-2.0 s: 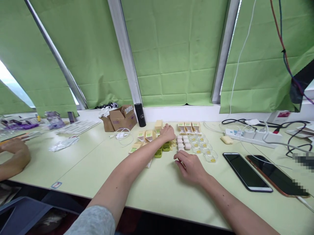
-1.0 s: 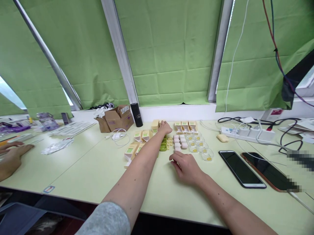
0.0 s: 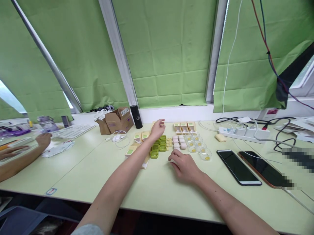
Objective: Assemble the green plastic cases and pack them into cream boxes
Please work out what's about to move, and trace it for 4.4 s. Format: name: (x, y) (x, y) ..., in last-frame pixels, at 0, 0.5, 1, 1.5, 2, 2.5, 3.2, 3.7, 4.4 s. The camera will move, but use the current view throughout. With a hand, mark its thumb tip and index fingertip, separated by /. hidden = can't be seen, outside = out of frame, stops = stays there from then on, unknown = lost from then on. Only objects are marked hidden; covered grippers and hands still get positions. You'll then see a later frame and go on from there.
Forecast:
green plastic case: (154, 154) (154, 154) (158, 156) (172, 152) (173, 147) (174, 147) (173, 145) (172, 147) (174, 150)
left hand: (164, 126)/(165, 121) (154, 152)/(155, 152) (156, 158)/(157, 163) (171, 156)/(172, 161) (167, 147)/(172, 138) (171, 152)/(174, 143) (170, 145)/(171, 146) (168, 145)/(169, 153) (172, 154)/(176, 142)
right hand: (174, 163)/(170, 162) (174, 163)/(170, 162) (176, 161)/(172, 160) (174, 157)/(172, 147) (177, 151)/(178, 141) (177, 150)/(178, 140) (177, 151)/(175, 141) (175, 152)/(175, 143) (175, 150)/(175, 147)

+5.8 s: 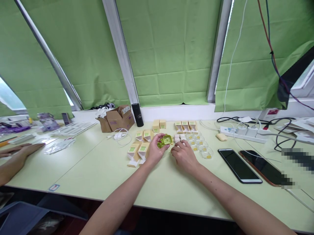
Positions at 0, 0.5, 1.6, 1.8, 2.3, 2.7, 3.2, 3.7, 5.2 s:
green plastic case: (167, 140) (169, 142) (173, 145) (173, 145) (175, 146) (175, 147) (175, 149) (176, 150) (177, 144)
small gold metal ring: (174, 148) (178, 150) (180, 145) (180, 145) (178, 147) hidden hidden hidden (174, 144)
left hand: (169, 145)/(165, 136) (170, 147)/(168, 138) (173, 150)/(172, 141) (173, 150)/(172, 141) (175, 151)/(175, 142) (176, 152)/(176, 143) (177, 154)/(177, 144) (177, 155)/(178, 144) (172, 146)/(173, 143)
right hand: (176, 153)/(172, 156) (179, 145)/(177, 144) (180, 144)/(182, 142) (179, 146)/(181, 144) (181, 147)/(177, 145) (181, 148)/(176, 146) (181, 148)/(178, 149) (181, 148)/(177, 150) (181, 149)/(179, 138)

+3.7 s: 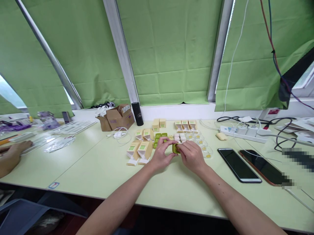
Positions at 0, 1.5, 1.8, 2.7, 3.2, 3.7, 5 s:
left hand: (177, 154)/(177, 143) (172, 145)/(172, 142) (172, 144)/(172, 145) (173, 144)/(172, 145) (173, 143)/(172, 145) (174, 143)/(172, 144) (175, 149)/(174, 138)
right hand: (180, 147)/(177, 149) (181, 148)/(178, 137) (179, 149)/(176, 140) stops

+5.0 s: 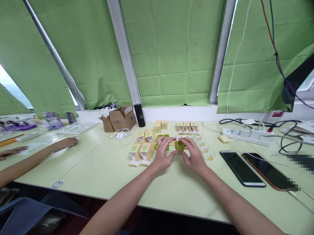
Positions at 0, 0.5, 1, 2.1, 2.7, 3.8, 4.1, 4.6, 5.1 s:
green plastic case: (180, 146) (178, 146) (178, 146) (177, 146) (178, 145) (178, 145) (178, 144) (177, 146) (170, 144)
left hand: (177, 150)/(176, 140) (177, 151)/(177, 140) (176, 150)/(177, 141) (176, 150)/(176, 140) (177, 150)/(176, 139) (174, 145)/(173, 144) (174, 147)/(173, 139) (175, 151)/(178, 141) (173, 150)/(172, 140)
right hand: (181, 150)/(178, 139) (181, 150)/(177, 145) (182, 150)/(175, 146) (181, 151)/(174, 146) (182, 150)/(175, 143) (180, 150)/(180, 141) (179, 150)/(180, 143) stops

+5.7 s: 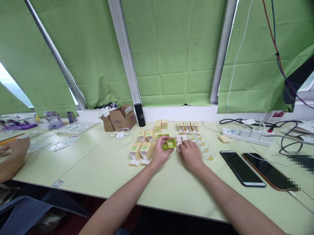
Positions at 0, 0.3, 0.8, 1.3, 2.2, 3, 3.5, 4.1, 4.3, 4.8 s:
green plastic case: (171, 143) (169, 141) (170, 141) (170, 141) (171, 142) (175, 146) (176, 147) (177, 147) (178, 145) (178, 142)
white rounded insert: (180, 147) (181, 142) (186, 139) (186, 140) (183, 141) (181, 145) (181, 146) (180, 146) (180, 145) (179, 143)
left hand: (173, 149)/(169, 140) (172, 147)/(167, 138) (172, 146)/(168, 136) (172, 146)/(170, 136) (172, 147)/(171, 136) (175, 151)/(175, 141) (178, 152)/(177, 142) (179, 153)/(177, 143) (179, 150)/(178, 140) (176, 145)/(176, 139)
right hand: (183, 151)/(179, 150) (183, 144)/(183, 142) (189, 139)/(186, 140) (187, 142)/(187, 138) (183, 144)/(184, 139) (181, 144)/(179, 143) (181, 144)/(179, 144) (180, 144)/(179, 146) (180, 144)/(179, 143) (178, 147)/(179, 143)

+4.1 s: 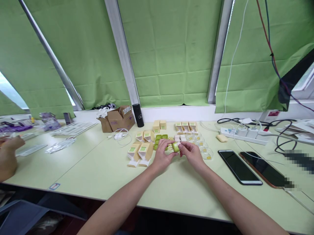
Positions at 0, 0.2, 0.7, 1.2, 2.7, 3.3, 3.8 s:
left hand: (178, 153)/(176, 143) (177, 151)/(176, 140) (174, 145)/(174, 139) (175, 146)/(177, 139) (176, 147)/(177, 141) (179, 148)/(177, 142) (180, 148)/(177, 142)

